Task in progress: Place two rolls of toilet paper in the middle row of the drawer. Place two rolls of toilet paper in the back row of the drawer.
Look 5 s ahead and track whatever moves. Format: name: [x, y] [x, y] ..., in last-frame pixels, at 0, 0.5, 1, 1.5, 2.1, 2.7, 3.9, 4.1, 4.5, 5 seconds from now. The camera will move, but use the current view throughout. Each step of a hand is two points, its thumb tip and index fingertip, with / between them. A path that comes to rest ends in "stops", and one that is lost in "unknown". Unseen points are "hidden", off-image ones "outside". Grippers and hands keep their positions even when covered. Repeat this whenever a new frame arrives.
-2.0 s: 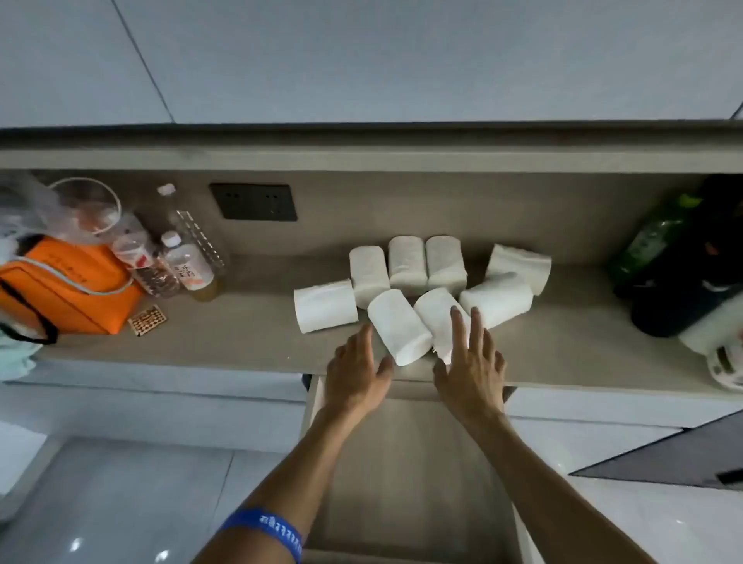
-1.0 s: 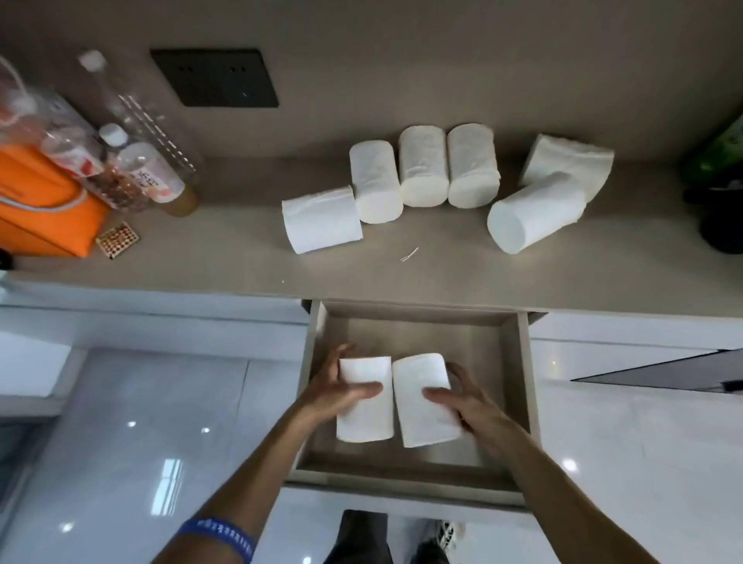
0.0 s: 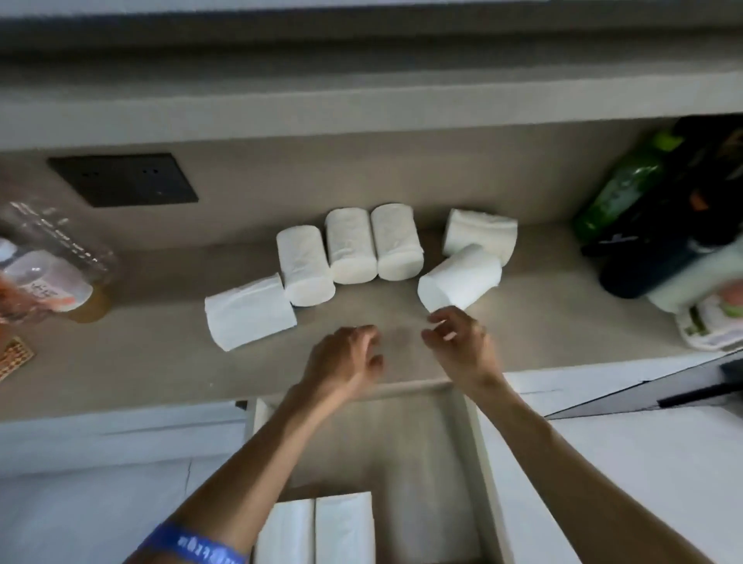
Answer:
white toilet paper roll: [481, 235] [489, 234] [482, 261] [418, 391] [393, 479] [401, 520] [401, 529] stops
white toilet paper roll: [460, 278] [472, 291] [559, 320] [516, 398] [446, 451] [452, 495] [457, 523] stops
white toilet paper roll: [250, 312] [250, 312] [250, 312] [250, 312] [250, 312] [250, 312] [259, 321] [228, 342] [265, 383] [306, 452]
white toilet paper roll: [305, 265] [305, 265] [305, 265] [305, 265] [305, 265] [305, 265] [294, 258] [293, 278] [349, 339] [373, 437]
left hand: [380, 357]/[378, 344] [468, 248]/[478, 206] [498, 264]/[466, 250] [415, 383]/[426, 378] [405, 477]/[388, 440] [407, 511]/[393, 453] [267, 322]/[250, 295] [217, 326]/[238, 326] [248, 377]/[278, 363] [314, 440]/[296, 405]
right hand: [424, 336]/[429, 322] [469, 278]/[488, 283] [595, 327]/[549, 316] [534, 366]/[486, 363] [436, 443]/[442, 410] [446, 486]/[427, 447] [275, 279]/[318, 245] [277, 283]/[313, 260] [358, 333]/[340, 333] [362, 429]/[380, 408]

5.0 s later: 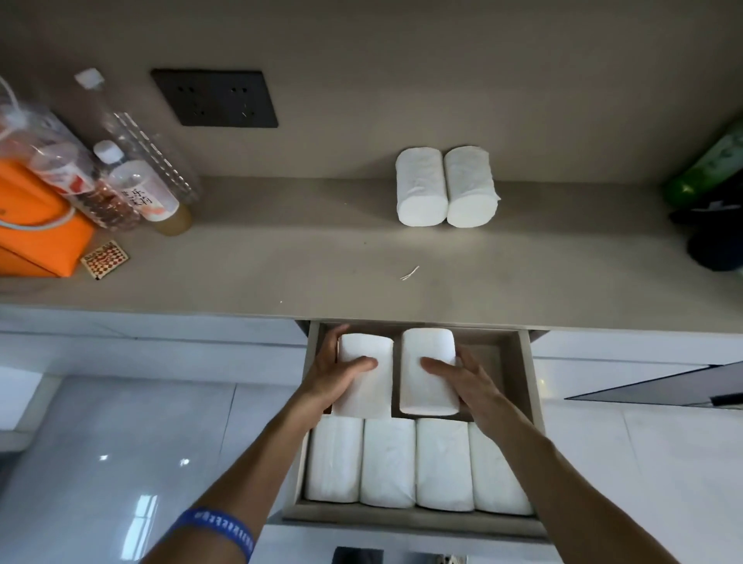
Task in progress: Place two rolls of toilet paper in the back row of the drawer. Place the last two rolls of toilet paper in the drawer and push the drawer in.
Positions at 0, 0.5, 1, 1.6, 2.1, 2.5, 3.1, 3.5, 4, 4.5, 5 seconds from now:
white toilet paper roll: [365, 374] [354, 379] [343, 379] [348, 374] stops
white toilet paper roll: [428, 371] [403, 381] [391, 380] [397, 376] stops
white toilet paper roll: [421, 186] [421, 186] [421, 186] [424, 184] [452, 297] [457, 368] [448, 380] stops
white toilet paper roll: [470, 186] [470, 186] [470, 186] [470, 185] [518, 300] [525, 368] [515, 378] [515, 380] [497, 367] [497, 373] [496, 382]
left hand: [377, 362]/[357, 332] [350, 360]/[350, 345] [343, 352]/[355, 346] [430, 176]/[415, 191] [456, 309]/[447, 307] [470, 372]/[440, 354] [464, 391]/[440, 342] [452, 384]/[440, 347] [446, 380]/[448, 339] stops
right hand: [419, 361]/[435, 347] [396, 378]/[406, 369] [397, 374]/[409, 367] [470, 178]/[481, 186] [521, 314]/[521, 299] [522, 371]/[525, 346] [499, 390]/[525, 353] [495, 390]/[529, 358] [469, 387]/[497, 358] [467, 397]/[495, 366] [458, 378]/[477, 351]

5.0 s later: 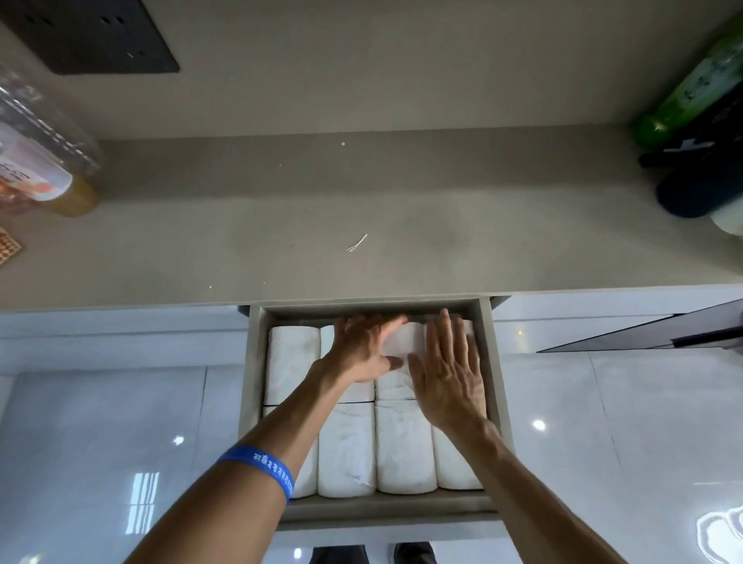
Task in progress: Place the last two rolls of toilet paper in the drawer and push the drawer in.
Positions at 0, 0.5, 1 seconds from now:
beige drawer with grey front: [375, 410] [375, 410] [375, 382]
left hand: [404, 358]/[403, 313] [318, 475]/[322, 482] [237, 503]/[306, 501]
right hand: [416, 355]/[437, 323] [420, 445]/[395, 457] [508, 474]/[427, 485]

